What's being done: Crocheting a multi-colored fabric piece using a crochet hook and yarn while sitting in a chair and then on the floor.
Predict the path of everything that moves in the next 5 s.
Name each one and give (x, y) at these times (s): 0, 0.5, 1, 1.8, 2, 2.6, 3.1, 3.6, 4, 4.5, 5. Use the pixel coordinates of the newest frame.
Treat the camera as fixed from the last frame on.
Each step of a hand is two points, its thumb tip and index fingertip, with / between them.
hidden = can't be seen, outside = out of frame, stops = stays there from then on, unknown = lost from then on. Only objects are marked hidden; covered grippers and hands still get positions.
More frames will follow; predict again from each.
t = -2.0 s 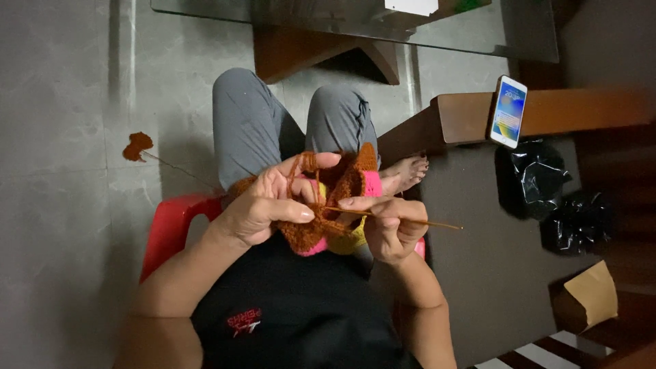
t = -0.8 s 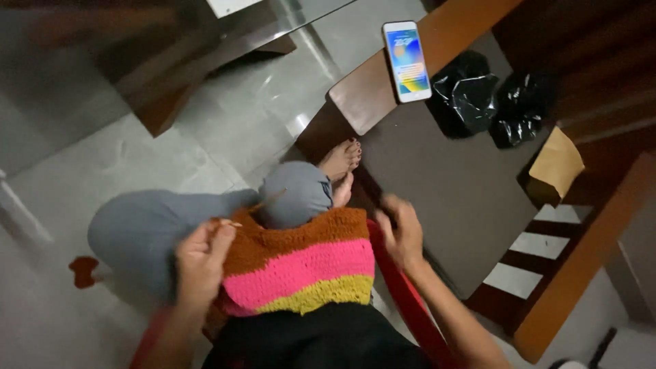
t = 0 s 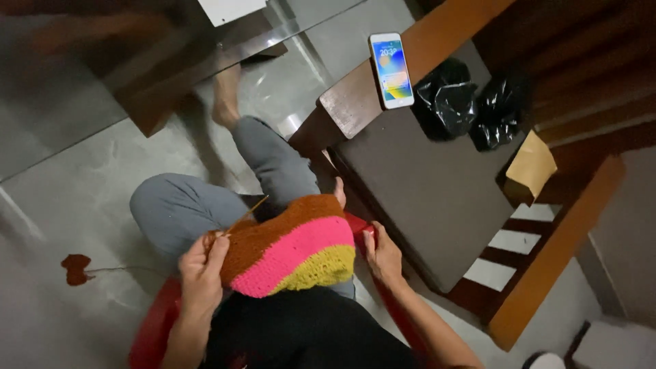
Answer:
brown, pink and yellow crochet piece: (291, 249) (274, 279) (292, 272) (282, 283) (285, 282) (291, 274) (290, 273) (286, 276) (285, 273) (284, 275) (293, 276)
gold crochet hook: (244, 216) (278, 225) (316, 234) (316, 246) (318, 241) (339, 255) (331, 252) (326, 254) (323, 256) (322, 261) (333, 235)
left hand: (223, 243)/(230, 240) (265, 282)/(256, 300) (279, 280)/(239, 232) (282, 291)/(238, 235) (283, 292)/(238, 234) (293, 285)/(263, 231) (297, 277)/(258, 228) (295, 286)/(245, 226) (296, 284)/(251, 224) (299, 280)/(251, 226) (297, 289)/(254, 227)
right hand: (366, 235)/(374, 224) (290, 276)/(277, 272) (325, 228)/(313, 230) (313, 245)/(307, 244) (318, 240)/(310, 240) (312, 257)/(312, 250) (300, 259)/(301, 253) (307, 261)/(305, 256) (297, 261)/(296, 257) (304, 260)/(302, 253) (328, 233)/(325, 233)

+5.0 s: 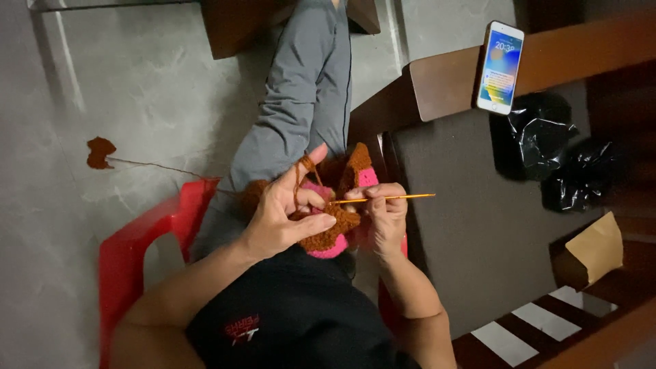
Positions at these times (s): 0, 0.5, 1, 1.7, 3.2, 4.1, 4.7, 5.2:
brown, pink and yellow crochet piece: (330, 215) (326, 218) (330, 210) (334, 211) (336, 203) (336, 206) (340, 201) (331, 198)
gold crochet hook: (382, 199) (387, 208) (383, 202) (389, 200) (401, 223) (396, 222) stops
left hand: (334, 225)/(320, 148) (327, 223)/(327, 157) (338, 220)/(328, 157) (327, 221)/(334, 207) (328, 213)/(332, 186) (348, 230)/(323, 132) (340, 221)/(330, 138) (349, 226)/(349, 213)
right hand: (379, 194)/(375, 194) (379, 204)/(376, 203) (369, 197)/(368, 197) (381, 193)/(379, 195) (396, 223)/(379, 224) (385, 222)/(379, 213) (372, 220)/(372, 216) (364, 212)/(364, 206)

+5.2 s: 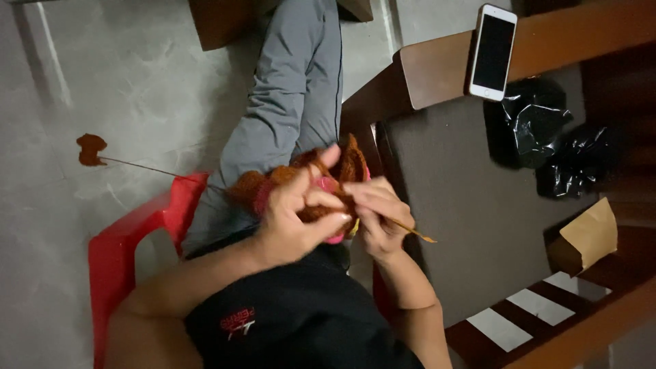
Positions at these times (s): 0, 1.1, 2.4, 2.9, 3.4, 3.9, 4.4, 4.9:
brown, pink and yellow crochet piece: (322, 193) (322, 201) (340, 119) (341, 179) (307, 186) (302, 178) stops
gold crochet hook: (387, 217) (397, 208) outside (462, 142) (384, 177) (377, 191) (391, 183) (354, 219)
left hand: (341, 221)/(341, 207) (324, 223)/(336, 168) outside/(292, 17) (352, 149)/(333, 168) (333, 193)/(314, 120) (334, 207)/(330, 150) (326, 207)/(327, 165) (335, 213)/(330, 155)
right hand: (356, 205)/(356, 200) (401, 212)/(383, 211) (549, 19)/outside (437, 152)/(439, 140) (383, 172)/(375, 173) (365, 186)/(363, 183) (387, 180)/(374, 187) (338, 207)/(336, 203)

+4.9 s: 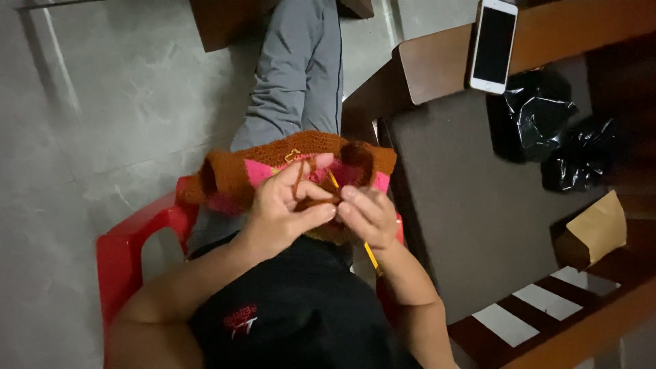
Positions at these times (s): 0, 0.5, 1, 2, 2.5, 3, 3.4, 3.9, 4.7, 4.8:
gold crochet hook: (356, 223) (396, 210) (394, 199) (394, 217) (384, 212) (393, 197) (385, 218) (384, 213) (403, 208) (405, 215)
left hand: (336, 218)/(331, 160) (327, 205)/(323, 182) (301, 165)/(293, 155) (322, 211)/(318, 141) (346, 220)/(343, 158) (304, 190)/(292, 214) (356, 223)/(305, 130) (343, 218)/(308, 125) (335, 231)/(343, 136) (334, 228)/(339, 142)
right hand: (340, 212)/(337, 208) (392, 208)/(377, 206) (385, 195)/(371, 196) (382, 214)/(368, 205) (366, 208)/(357, 202) (392, 194)/(377, 196) (375, 218)/(366, 208) (379, 217)/(367, 205) (404, 211)/(385, 209) (400, 216)/(384, 213)

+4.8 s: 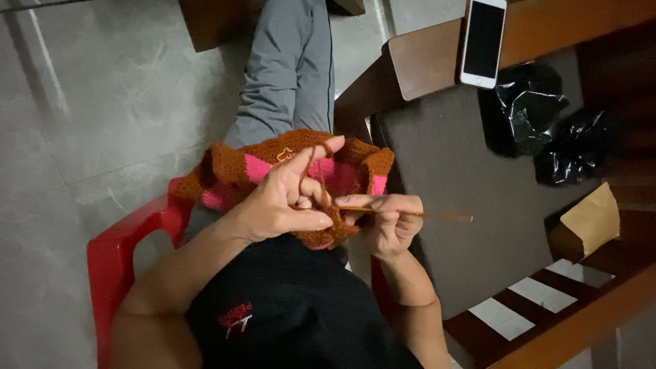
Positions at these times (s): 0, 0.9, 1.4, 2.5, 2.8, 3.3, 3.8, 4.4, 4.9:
gold crochet hook: (404, 213) (392, 194) (393, 197) (395, 209) (354, 242) (405, 225) (394, 200) (365, 225) (381, 222)
left hand: (332, 226)/(337, 140) (308, 179)/(299, 117) (326, 219)/(304, 142) (323, 208)/(319, 150) (324, 203)/(324, 186) (328, 211)/(329, 180) (299, 173)/(284, 180) (349, 215)/(344, 181) (337, 217)/(333, 183)
right hand: (398, 214)/(382, 211) (383, 189)/(374, 190) (379, 193)/(372, 193) (381, 206)/(371, 207) (340, 218)/(336, 213) (408, 231)/(384, 230) (388, 194)/(374, 198) (346, 203)/(345, 200) (361, 213)/(355, 203)

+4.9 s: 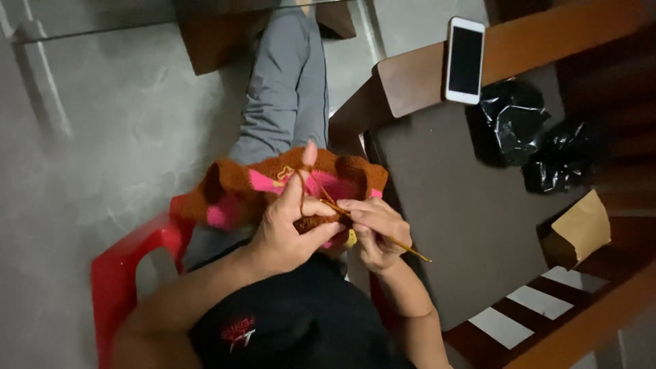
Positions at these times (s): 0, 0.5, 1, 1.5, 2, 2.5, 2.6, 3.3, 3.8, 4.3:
brown, pink and yellow crochet piece: (291, 193) (274, 200) (279, 201) (282, 206) (262, 208) (267, 200) (269, 201) (269, 199) (274, 204) (307, 196)
gold crochet hook: (375, 231) (370, 235) (390, 239) (387, 240) (360, 236) (362, 231) (357, 232) (355, 206) (374, 196) (390, 193)
left hand: (333, 227)/(327, 194) (337, 224)/(339, 204) (325, 234)/(332, 162) (321, 235)/(324, 165) (322, 233)/(317, 163) (327, 234)/(317, 167) (327, 232)/(317, 167) (325, 220)/(291, 146) (337, 213)/(322, 158) (349, 201)/(302, 105)
right hand: (355, 223)/(349, 213) (348, 210)/(347, 203) (374, 236)/(370, 226) (361, 236)/(359, 228) (338, 226)/(335, 220) (341, 229)/(331, 221) (336, 228)/(328, 222) (345, 205)/(337, 200) (376, 196)/(365, 192) (379, 192)/(371, 183)

